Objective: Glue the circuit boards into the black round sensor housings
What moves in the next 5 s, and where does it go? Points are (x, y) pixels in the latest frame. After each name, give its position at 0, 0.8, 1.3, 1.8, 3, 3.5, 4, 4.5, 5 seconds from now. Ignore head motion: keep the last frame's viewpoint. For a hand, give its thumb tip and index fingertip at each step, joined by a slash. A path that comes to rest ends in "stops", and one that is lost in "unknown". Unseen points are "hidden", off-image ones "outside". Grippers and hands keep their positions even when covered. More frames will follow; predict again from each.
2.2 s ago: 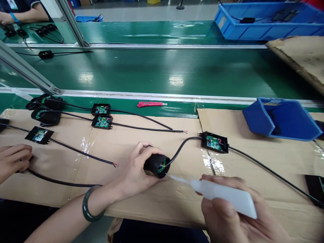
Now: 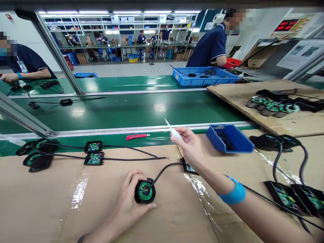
white glue bottle: (175, 134) (160, 132) stops
left hand: (154, 204)/(147, 184) (149, 206)/(150, 181) (144, 199)/(144, 178) unknown
right hand: (171, 136)/(175, 132) (157, 176)/(158, 179) (163, 175)/(165, 173) (232, 135)/(239, 144) (159, 182)/(157, 185) (161, 181)/(158, 184) (161, 181)/(159, 184) (164, 181)/(160, 182) (162, 195)/(149, 179)

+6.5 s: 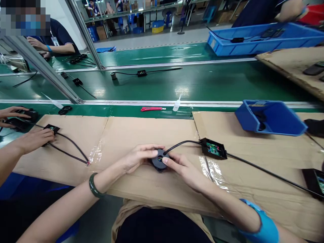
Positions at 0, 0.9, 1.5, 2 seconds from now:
left hand: (161, 152)/(167, 148) (162, 156)/(167, 149) (163, 156)/(167, 148) (169, 166)/(168, 149)

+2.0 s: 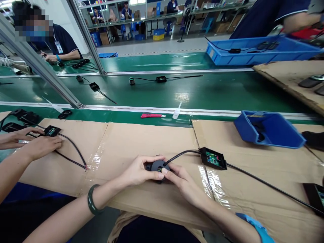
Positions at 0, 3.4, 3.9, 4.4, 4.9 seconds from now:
left hand: (169, 178)/(168, 158) (44, 125)/(53, 124) (22, 129)/(38, 125) (167, 174)/(169, 166) (165, 168)/(163, 163)

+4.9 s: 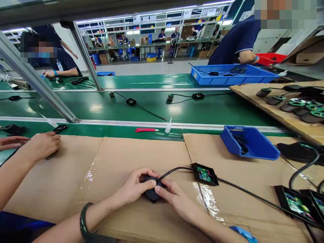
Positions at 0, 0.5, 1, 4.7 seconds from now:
black round sensor housing with cable and control box: (152, 188) (152, 188) (151, 188) (93, 129)
black round housing cover: (152, 185) (152, 184) (151, 184) (92, 127)
left hand: (158, 185)/(157, 179) (159, 180)/(159, 178) (159, 194)/(157, 180) (202, 177)/(185, 147)
right hand: (152, 186)/(144, 178) (155, 182)/(147, 182) (153, 182)/(148, 184) unknown

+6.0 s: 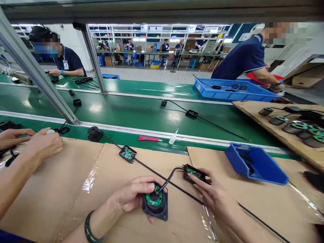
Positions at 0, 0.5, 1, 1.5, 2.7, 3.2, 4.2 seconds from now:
white glue bottle: (173, 138) (173, 138) (197, 185) (195, 190) (188, 186) (180, 185) (176, 186)
black round sensor housing with cable and control box: (155, 200) (149, 185) (153, 183) (153, 183) (153, 180) stops
left hand: (156, 193)/(163, 191) (158, 178)/(157, 178) (164, 200)/(161, 174) (159, 196)/(159, 173) (156, 190)/(158, 171) (157, 188)/(158, 171) (155, 187)/(159, 171)
right hand: (197, 183)/(188, 176) (170, 138)/(171, 132) (200, 185)/(194, 180) (197, 194)/(192, 186) (184, 185)/(183, 181) (175, 186)/(176, 180) (172, 187)/(171, 183)

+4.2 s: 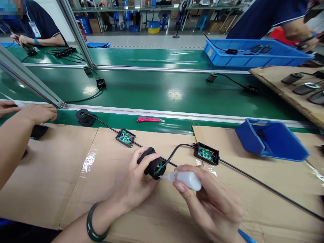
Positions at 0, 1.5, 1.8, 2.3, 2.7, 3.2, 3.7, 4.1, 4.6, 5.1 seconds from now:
white glue bottle: (186, 180) (197, 180) (183, 181) (185, 191) (182, 193) (222, 132) (179, 116) (182, 116) stops
black round sensor housing with cable and control box: (153, 165) (158, 171) (157, 171) (157, 172) (156, 171) (158, 182) (153, 182) (156, 186) stops
left hand: (156, 173)/(161, 156) (172, 186)/(163, 163) (172, 188)/(165, 165) (171, 190)/(165, 166) (172, 189)/(163, 166) (165, 195)/(156, 172) (152, 195)/(154, 168) (158, 196)/(160, 173) (158, 192)/(157, 172) (140, 185)/(139, 163)
right hand: (178, 178)/(178, 174) (187, 181)/(190, 169) (176, 181)/(178, 170) (179, 191)/(177, 179) (175, 188)/(175, 178) (214, 133)/(217, 126) (174, 113)/(174, 110) (168, 160)/(166, 157) (189, 167)/(185, 160) (268, 130)/(274, 137)

